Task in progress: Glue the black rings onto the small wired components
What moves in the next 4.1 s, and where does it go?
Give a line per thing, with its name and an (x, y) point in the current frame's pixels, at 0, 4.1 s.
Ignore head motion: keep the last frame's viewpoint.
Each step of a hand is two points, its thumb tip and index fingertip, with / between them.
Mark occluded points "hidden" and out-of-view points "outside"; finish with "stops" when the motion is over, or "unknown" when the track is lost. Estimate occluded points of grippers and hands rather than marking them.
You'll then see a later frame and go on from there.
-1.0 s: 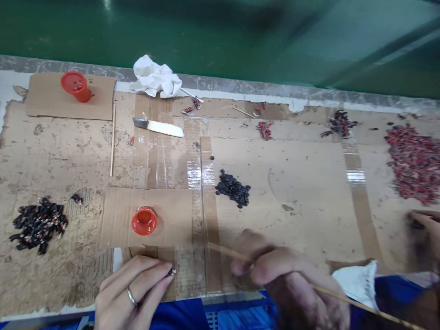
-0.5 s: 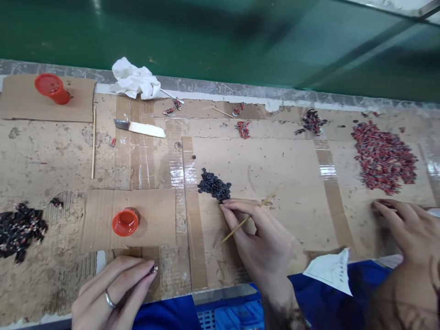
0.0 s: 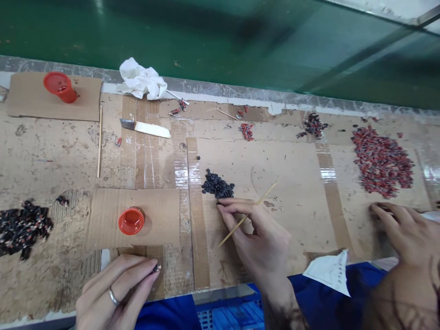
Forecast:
long wooden skewer: (249, 214) (232, 236)
left hand: (138, 281)/(155, 267) (121, 276)/(120, 279)
right hand: (225, 208)/(224, 213) (211, 217)/(195, 244)

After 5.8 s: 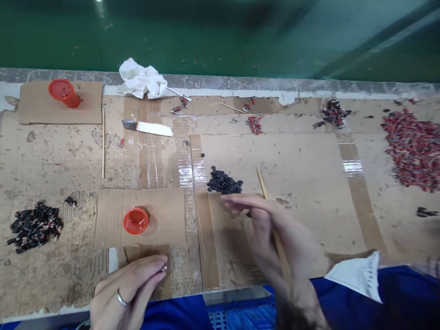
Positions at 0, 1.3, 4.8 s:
long wooden skewer: (274, 227) (234, 211) (181, 251)
left hand: (152, 274)/(165, 257) (155, 276)/(161, 269) (69, 262)/(70, 245)
right hand: (234, 201)/(222, 203) (218, 199)/(215, 207) (157, 243)/(155, 249)

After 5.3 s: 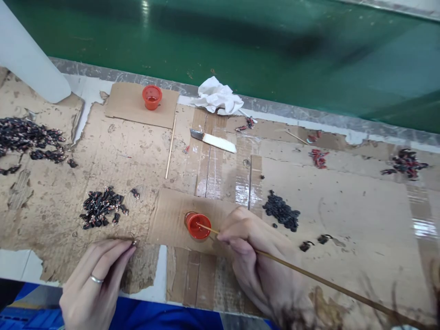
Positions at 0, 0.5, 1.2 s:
long wooden skewer: (306, 273) (341, 268) (300, 262)
small black wired component: (133, 243) (196, 273) (212, 269)
left hand: (125, 256)/(132, 240) (188, 278)/(197, 268) (214, 270)/(213, 268)
right hand: (238, 233)/(229, 252) (320, 249)/(267, 266) (284, 246)/(257, 271)

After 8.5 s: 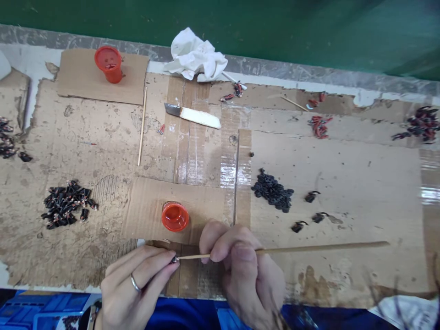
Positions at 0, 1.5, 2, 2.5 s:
long wooden skewer: (282, 250) (338, 240) (308, 260) (286, 258)
small black wired component: (175, 260) hidden hidden (182, 271)
small black ring: hidden (295, 212) (255, 224) (249, 226)
right hand: (242, 238)/(213, 263) (301, 215)/(295, 220) (271, 231)/(283, 256) (260, 238)/(264, 259)

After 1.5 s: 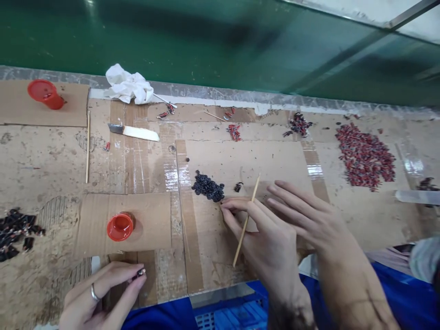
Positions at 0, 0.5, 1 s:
long wooden skewer: (247, 221) (228, 242) (220, 245)
small black ring: (221, 204) (195, 221) (195, 223)
right hand: (226, 206)/(222, 211) (207, 223)/(213, 243) (203, 232)/(205, 249)

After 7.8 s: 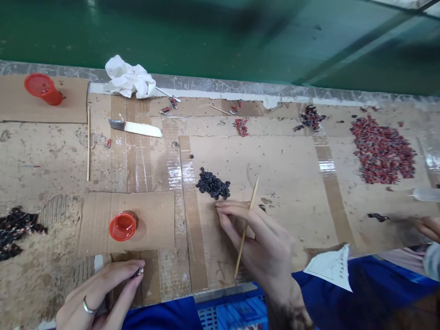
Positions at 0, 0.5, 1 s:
long wooden skewer: (246, 227) (244, 237) (236, 235)
small black ring: (217, 206) (208, 213) (210, 213)
right hand: (220, 214)/(215, 215) (212, 220)/(220, 236) (214, 221)/(220, 241)

